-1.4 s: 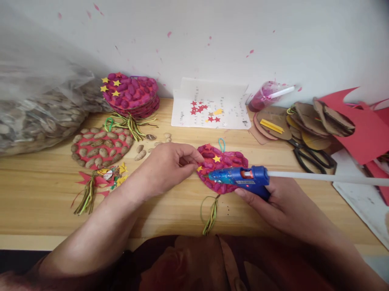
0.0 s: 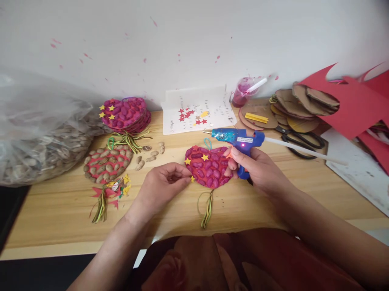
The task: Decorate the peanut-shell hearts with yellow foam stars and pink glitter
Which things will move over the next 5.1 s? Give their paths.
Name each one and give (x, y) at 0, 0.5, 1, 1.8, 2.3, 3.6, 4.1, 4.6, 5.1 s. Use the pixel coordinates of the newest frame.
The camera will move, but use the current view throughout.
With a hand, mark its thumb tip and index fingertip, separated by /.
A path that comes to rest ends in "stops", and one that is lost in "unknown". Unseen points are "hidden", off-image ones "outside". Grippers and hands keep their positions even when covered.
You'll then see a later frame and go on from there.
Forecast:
left hand: (193, 179)/(191, 176) (194, 177)/(192, 176) (195, 177)/(193, 173) (194, 176)/(194, 172) (185, 184)/(194, 178) (188, 180)/(190, 178) stops
right hand: (228, 148)/(227, 156) (228, 148)/(227, 158) (225, 149)/(227, 159) (226, 150)/(227, 160) (226, 149)/(227, 159) (224, 150)/(224, 160) (224, 151)/(224, 161) (224, 151)/(223, 160) (223, 151)/(226, 165)

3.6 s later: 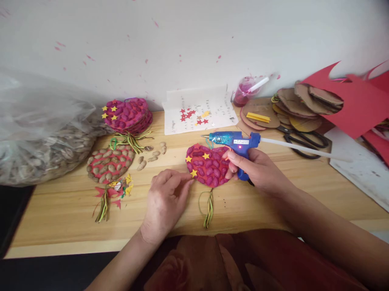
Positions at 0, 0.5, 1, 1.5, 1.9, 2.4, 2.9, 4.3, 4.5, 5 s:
blue hot glue gun: (239, 143) (239, 144) (239, 144) (238, 144) (238, 144) (238, 144) (238, 144) (229, 160) (229, 159) (239, 153)
left hand: (190, 180)/(192, 178) (189, 179)/(191, 177) (189, 179)/(191, 178) (189, 178)/(191, 178) (180, 181)/(191, 176) (180, 181)/(197, 173) (182, 181)/(197, 175) (184, 181)/(196, 175) (185, 181)/(196, 175) (184, 179)/(196, 170)
right hand: (226, 150)/(226, 160) (226, 151)/(226, 161) (226, 151)/(225, 160) (225, 151)/(228, 165) (224, 152)/(231, 168) (224, 152)/(231, 168) (224, 151)/(230, 168) (218, 173)/(213, 173) (217, 172)/(213, 173) (225, 165)/(222, 168)

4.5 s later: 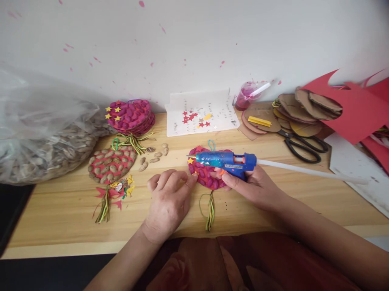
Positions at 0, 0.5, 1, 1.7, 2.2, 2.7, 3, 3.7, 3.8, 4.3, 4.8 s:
blue hot glue gun: (231, 162) (242, 157) (261, 175) (249, 178) (248, 178) (248, 179) (265, 155) (269, 135) stops
left hand: (186, 183)/(198, 178) (186, 181)/(198, 172) (202, 182)/(200, 162) (200, 180)/(201, 179) (200, 180)/(202, 181) (200, 181)/(202, 180) (197, 178)/(199, 177) (188, 135)/(189, 137) (191, 129)/(192, 131) (203, 119)/(201, 117) (203, 119)/(202, 119)
right hand: (220, 175)/(215, 176) (227, 168)/(225, 171) (252, 186)/(256, 194) (241, 189)/(255, 201) (240, 188)/(253, 199) (240, 190)/(257, 202) (257, 160)/(259, 181) (256, 135)/(251, 144) (255, 136)/(249, 144) (254, 136)/(246, 147) (254, 136)/(246, 147)

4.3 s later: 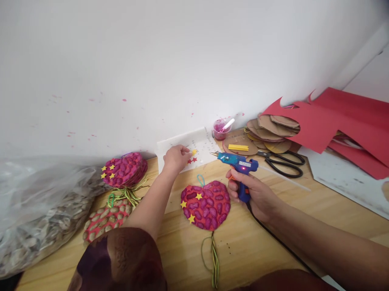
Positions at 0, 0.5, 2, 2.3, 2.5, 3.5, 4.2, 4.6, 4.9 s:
blue hot glue gun: (241, 166) (241, 165) (237, 169) (236, 169) (237, 169) (235, 170) (232, 178) stops
left hand: (190, 155)/(188, 153) (190, 156)/(189, 156) (202, 211)/(206, 210) (201, 211)/(206, 210) (202, 210)/(205, 205) (198, 228)/(206, 217) (198, 227)/(205, 214) stops
right hand: (230, 170)/(230, 178) (230, 170)/(229, 178) (225, 176)/(228, 180) (225, 175)/(228, 179) (224, 176)/(228, 180) (223, 177)/(227, 181) (218, 186)/(221, 195) stops

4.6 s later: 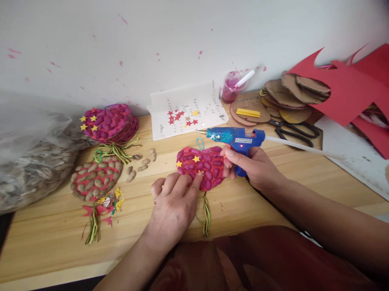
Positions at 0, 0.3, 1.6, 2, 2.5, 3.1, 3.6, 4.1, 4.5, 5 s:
blue hot glue gun: (241, 141) (240, 141) (238, 141) (239, 142) (250, 135) (246, 134) (248, 134) (258, 132) (257, 129) (254, 129)
pink peanut-shell heart with tassel: (203, 167) (203, 167) (203, 167) (203, 167) (203, 167) (203, 163) (203, 158) (191, 156) (98, 131) (94, 134)
yellow foam star: hidden hidden hidden hidden (187, 177) (185, 178) (182, 170) (157, 173) (38, 153) (41, 154)
yellow foam star: (201, 173) (201, 173) (201, 172) (201, 172) (200, 174) (201, 173) (198, 169) (176, 172) (65, 146) (64, 146)
left hand: (193, 187)/(202, 176) (193, 187)/(202, 175) (191, 187)/(202, 176) (189, 185)/(202, 176) (182, 195)/(186, 178) (187, 193)/(176, 174) (206, 187)/(178, 159) (180, 190)/(172, 174) (85, 165)/(66, 164) (82, 162)/(64, 162)
right hand: (223, 150)/(224, 159) (223, 150)/(224, 160) (222, 151)/(223, 159) (221, 151)/(223, 160) (231, 142)/(231, 150) (231, 142)/(225, 146) (234, 141)/(228, 142) (240, 140)/(235, 143) (239, 137)/(235, 142) (236, 138)/(234, 143)

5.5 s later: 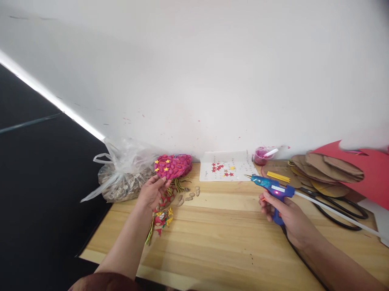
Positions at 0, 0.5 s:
yellow foam star: (157, 170) (163, 164)
yellow foam star: (166, 169) (172, 163)
left hand: (168, 179)/(163, 176) (174, 171)/(169, 168)

